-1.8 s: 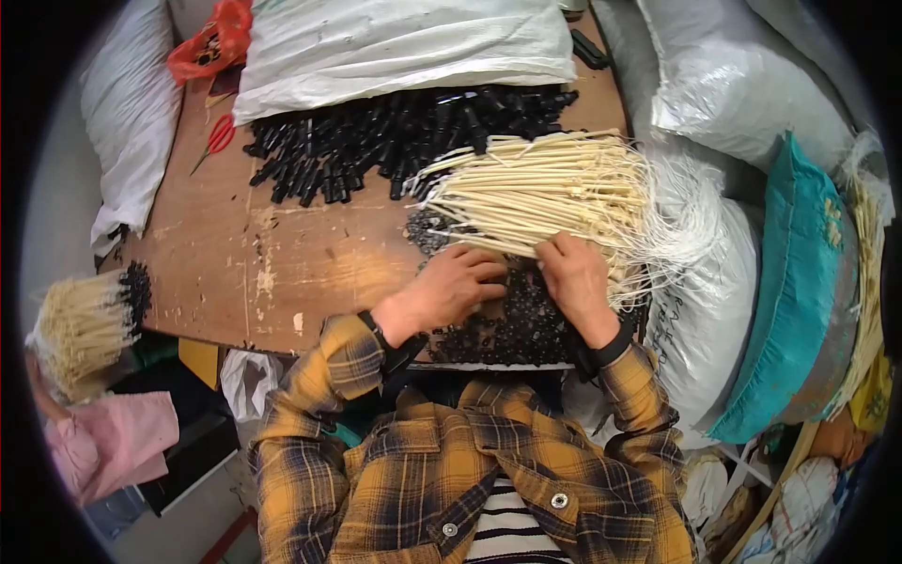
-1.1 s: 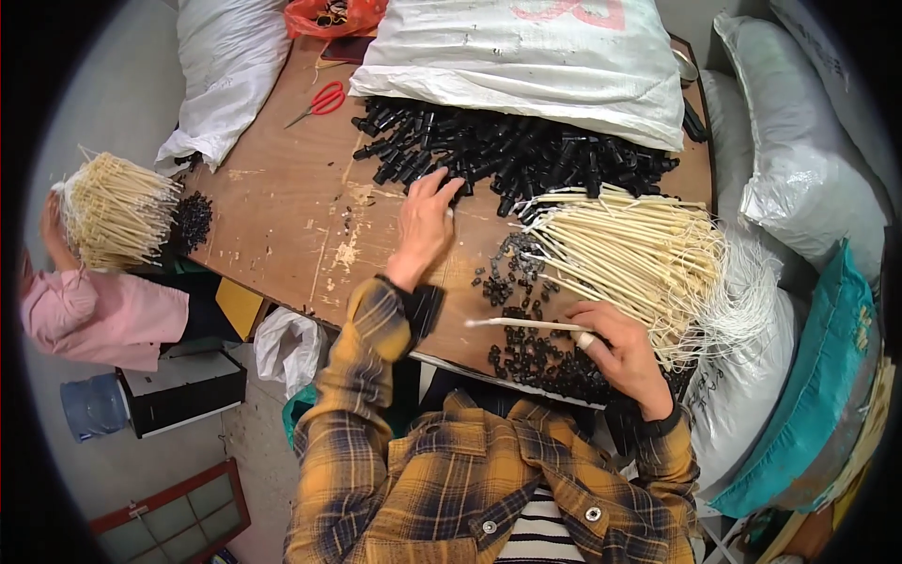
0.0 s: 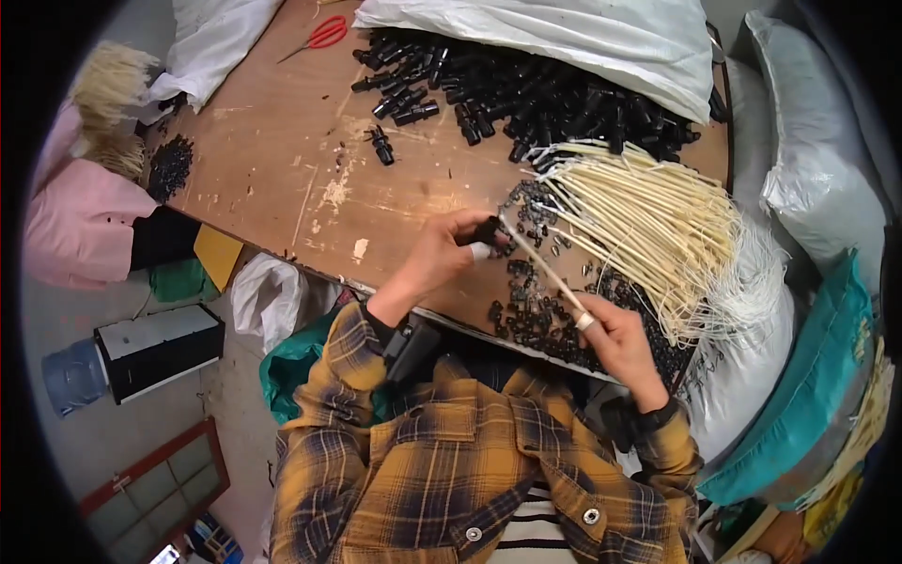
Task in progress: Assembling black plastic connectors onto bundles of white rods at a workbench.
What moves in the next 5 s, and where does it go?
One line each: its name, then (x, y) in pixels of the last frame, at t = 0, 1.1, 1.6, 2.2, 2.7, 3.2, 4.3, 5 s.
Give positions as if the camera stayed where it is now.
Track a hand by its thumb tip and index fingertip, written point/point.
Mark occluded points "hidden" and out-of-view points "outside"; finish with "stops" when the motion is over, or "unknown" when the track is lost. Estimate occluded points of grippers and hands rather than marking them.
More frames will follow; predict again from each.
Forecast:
cream rod with white string: (547, 271) (457, 269) (511, 239) (470, 269) (471, 287) (486, 287) (468, 291) (498, 263)
black plastic connector: (482, 231) hidden (497, 254) (511, 269) (513, 285) (519, 286) hidden (535, 270)
left hand: (486, 248)/(497, 227) (537, 294)/(562, 281) (516, 270)/(520, 262) (486, 272)/(510, 257) (492, 293)/(519, 261) (502, 288)/(507, 283) (543, 283)/(570, 277) (511, 260)/(519, 248)
right hand: (576, 316)/(568, 299) (552, 292)/(545, 245) (528, 293)/(533, 278) (542, 284)/(542, 273) (529, 294)/(529, 275) (529, 296)/(529, 281) (549, 269)/(538, 263) (541, 281)/(552, 270)

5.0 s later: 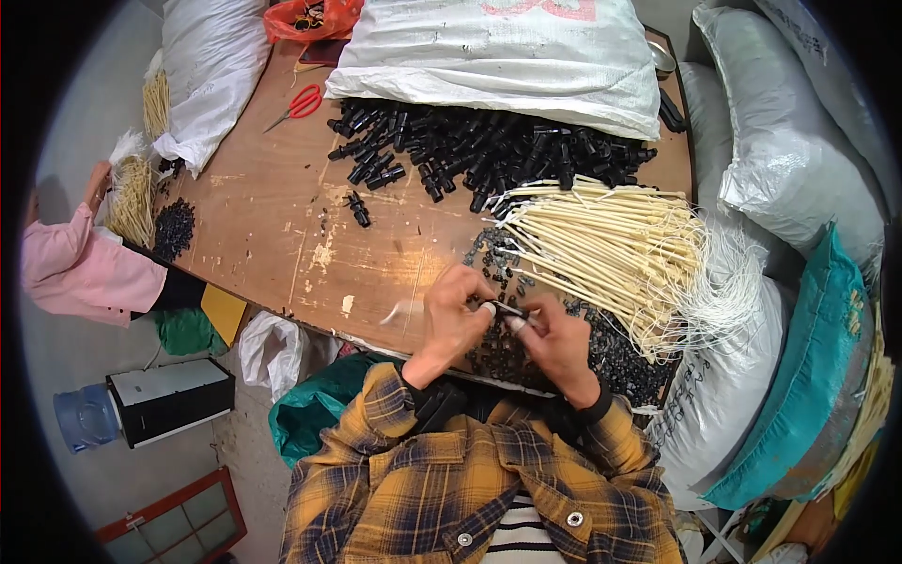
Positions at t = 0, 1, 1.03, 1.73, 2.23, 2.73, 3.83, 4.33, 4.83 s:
cream rod with white string: (476, 306) (451, 308) (449, 306) (312, 266) (321, 264) (314, 282) stops
black plastic connector: (507, 310) hidden hidden (309, 241) (321, 241) (319, 248) stops
cream rod with white string: hidden hidden hidden hidden hidden hidden (523, 297) (521, 321) (441, 275)
black plastic connector: (358, 210) (358, 210) (358, 210) (358, 210) (358, 210) (373, 215) (471, 284) (453, 284) (435, 283)
left hand: (485, 302)/(491, 291) (508, 321)/(524, 301) (510, 321)/(526, 303) (322, 245)/(320, 228) (327, 245)/(328, 217) (373, 226)/(381, 206) (459, 296)/(482, 271) (473, 296)/(495, 296) (450, 296)/(457, 281)
right hand: (515, 319)/(525, 308) (541, 331)/(536, 316) (539, 328)/(536, 313) (566, 398)/(566, 390) (599, 469)/(599, 468) (610, 430)/(608, 424) (564, 323)/(549, 305) (549, 328)/(540, 299) (582, 333)/(580, 328)

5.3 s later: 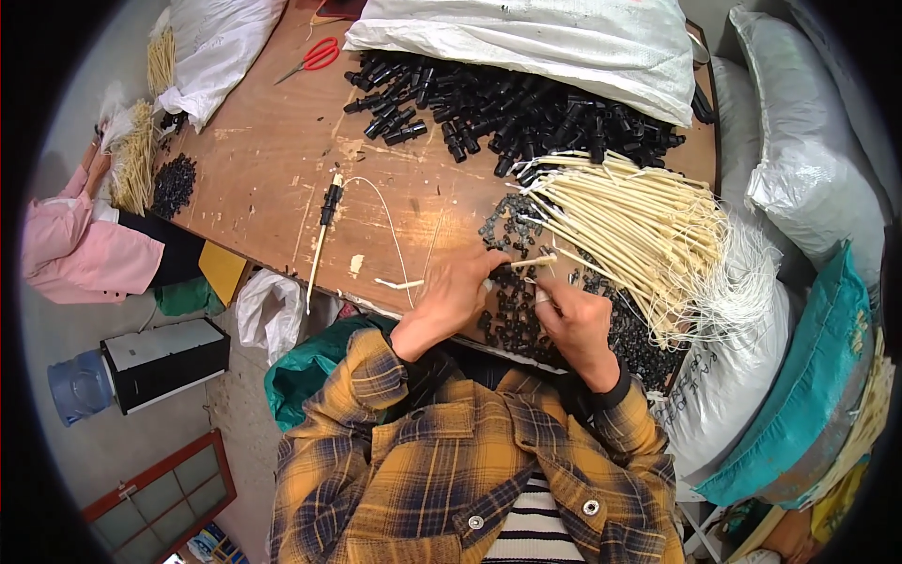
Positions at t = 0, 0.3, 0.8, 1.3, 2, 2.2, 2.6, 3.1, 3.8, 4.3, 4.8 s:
cream rod with white string: (472, 271) (486, 283) hidden hidden (501, 306) (500, 305) (506, 285) (511, 268) (497, 283) (456, 275) (332, 229)
black plastic connector: (500, 269) (516, 285) hidden hidden (540, 303) (539, 303) (541, 288) (534, 275) (527, 285) (425, 232) (342, 193)
left hand: (485, 281)/(504, 259) (493, 288)/(516, 268) (512, 295)/(519, 283) (499, 297)/(495, 294) (452, 251)/(461, 239) (455, 242)/(468, 223) (486, 266)/(496, 254) (524, 280)/(532, 268) (519, 291)/(536, 271) (507, 280)/(510, 278) (336, 204)/(327, 176)
right hand: (539, 296)/(539, 283) (536, 295)/(534, 285) (535, 301)/(521, 281) (518, 292)/(516, 280) (555, 297)/(552, 298) (553, 296)/(552, 299) (553, 281)/(548, 283) (541, 281)/(543, 271) (563, 313)/(543, 285) (529, 293)/(531, 280) (518, 303)/(520, 287)

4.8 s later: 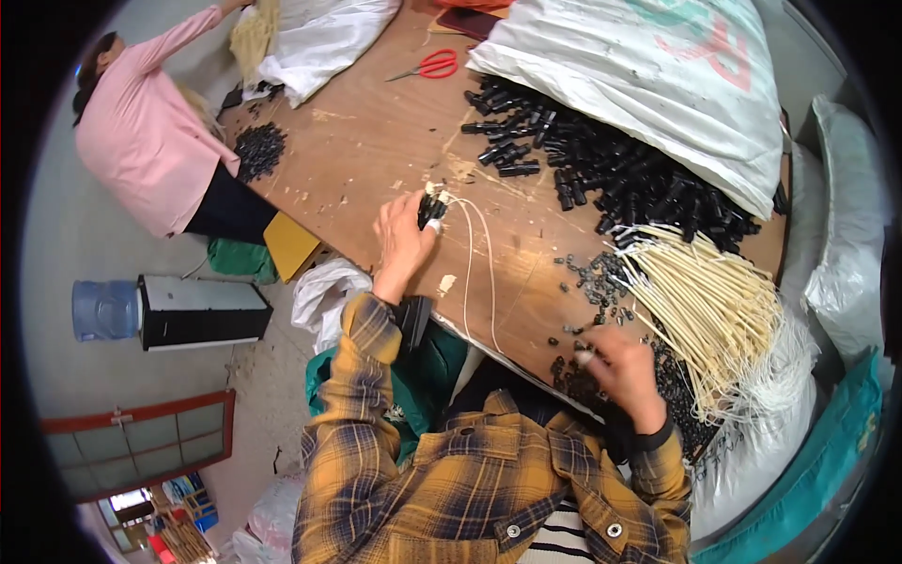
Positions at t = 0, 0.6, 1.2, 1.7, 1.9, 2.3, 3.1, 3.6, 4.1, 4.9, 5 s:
cream rod with white string: hidden (653, 331) (614, 344) (575, 288) (571, 318) (552, 320) (571, 325) (583, 328) (566, 335) (578, 337) (578, 337)
black plastic connector: (519, 169) (544, 220) (584, 323) (565, 299) (577, 315) (584, 323) hidden hidden hidden (615, 350) (608, 343)
left hand: (427, 219)/(423, 190) (538, 224)/(540, 209) (573, 311)/(589, 301) (561, 313)/(567, 305) (578, 333)/(583, 319) (558, 325)/(582, 309) (578, 334)/(589, 334) (601, 329)/(620, 319) (604, 342)/(626, 336) (597, 349)/(620, 332) (590, 346)/(612, 328)
right hand: (585, 353)/(590, 338) (668, 344)/(673, 336) (622, 347)/(637, 317) (610, 369)/(618, 356) (588, 353)/(598, 335) (610, 339)/(611, 331) (592, 352)/(591, 339) (616, 333)/(610, 330) (610, 334)/(604, 328) (630, 352)/(622, 334) (625, 354)/(620, 334)

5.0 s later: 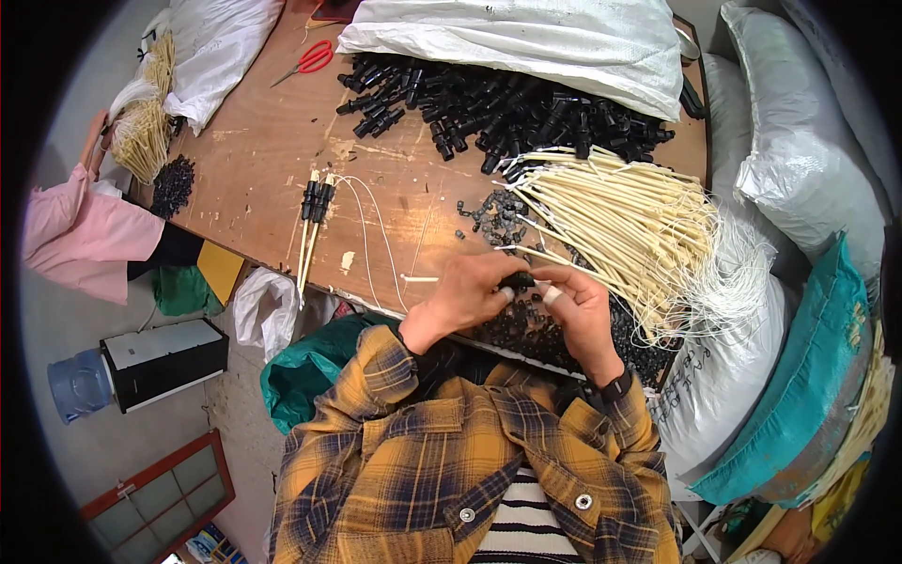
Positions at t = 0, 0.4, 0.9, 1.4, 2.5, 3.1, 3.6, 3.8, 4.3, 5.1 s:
cream rod with white string: (482, 282) (450, 280) (385, 261) (330, 244) stops
black plastic connector: (517, 282) (461, 258) (394, 230) (337, 208) stops
cream rod with white string: (569, 264) (569, 264) (569, 264) (561, 255) (480, 271) (450, 267) (453, 278) (451, 282) (456, 280) (462, 278)
black plastic connector: (441, 141) (441, 141) (441, 141) (456, 166) hidden (488, 253) (499, 270) (505, 274) stops
left hand: (506, 290)/(524, 266) (495, 288)/(512, 272) (373, 207)/(361, 179) (436, 172)/(445, 153) (516, 282)/(529, 264) (476, 269)/(491, 248) (475, 278)/(504, 254) (479, 288)/(513, 258) (492, 294)/(496, 294) (515, 275)/(520, 258)
right hand: (542, 290)/(533, 270) (519, 290)/(526, 268) (508, 316)/(511, 299) (607, 276)/(608, 267) (546, 267)/(550, 268) (523, 284)/(524, 270) (520, 281)/(519, 267) (518, 282)/(519, 265) (505, 299)/(502, 286) (520, 274)/(517, 274)

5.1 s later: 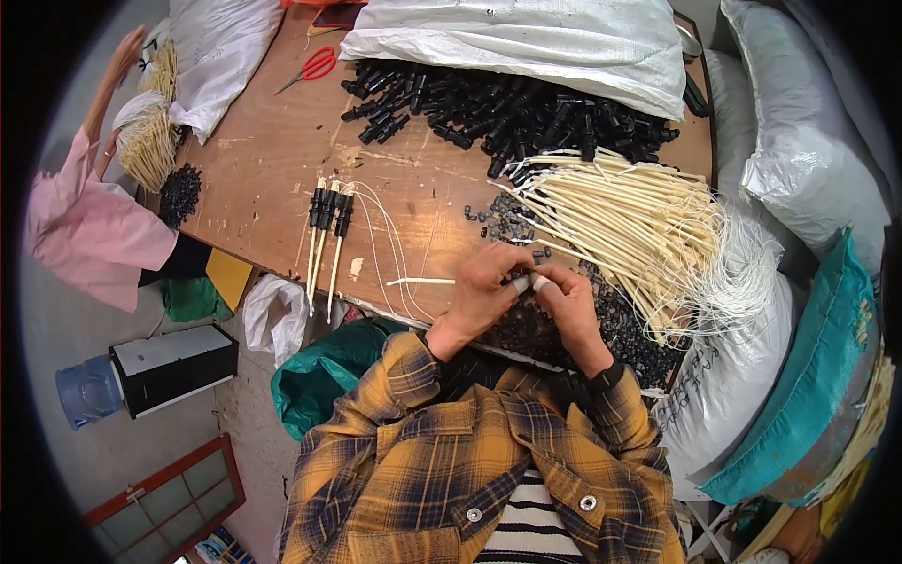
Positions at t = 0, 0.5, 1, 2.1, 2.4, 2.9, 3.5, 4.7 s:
cream rod with white string: (472, 282) (482, 285) (475, 287) (309, 240) stops
black plastic connector: (517, 275) (518, 276) (518, 280) (323, 201) (316, 207) stops
cream rod with white string: (582, 258) (582, 258) (582, 258) (582, 258) (582, 258) (584, 268) (548, 247) (505, 247)
black plastic connector: (499, 164) (499, 164) (499, 164) (499, 164) (499, 164) (477, 195) (484, 216) (493, 256)
left hand: (524, 279)/(529, 262) (517, 280)/(531, 257) (510, 275)/(526, 253) (334, 213)/(328, 194) (378, 208)/(378, 176) (475, 197)/(480, 187) (480, 224)/(494, 198) (491, 268)/(502, 250)
right hand: (530, 278)/(526, 277) (530, 279)/(530, 276) (533, 286)/(533, 280) (509, 281)/(511, 273) (540, 277)/(543, 268) (603, 271)/(607, 267) (567, 271)/(565, 252) (527, 288)/(528, 273)

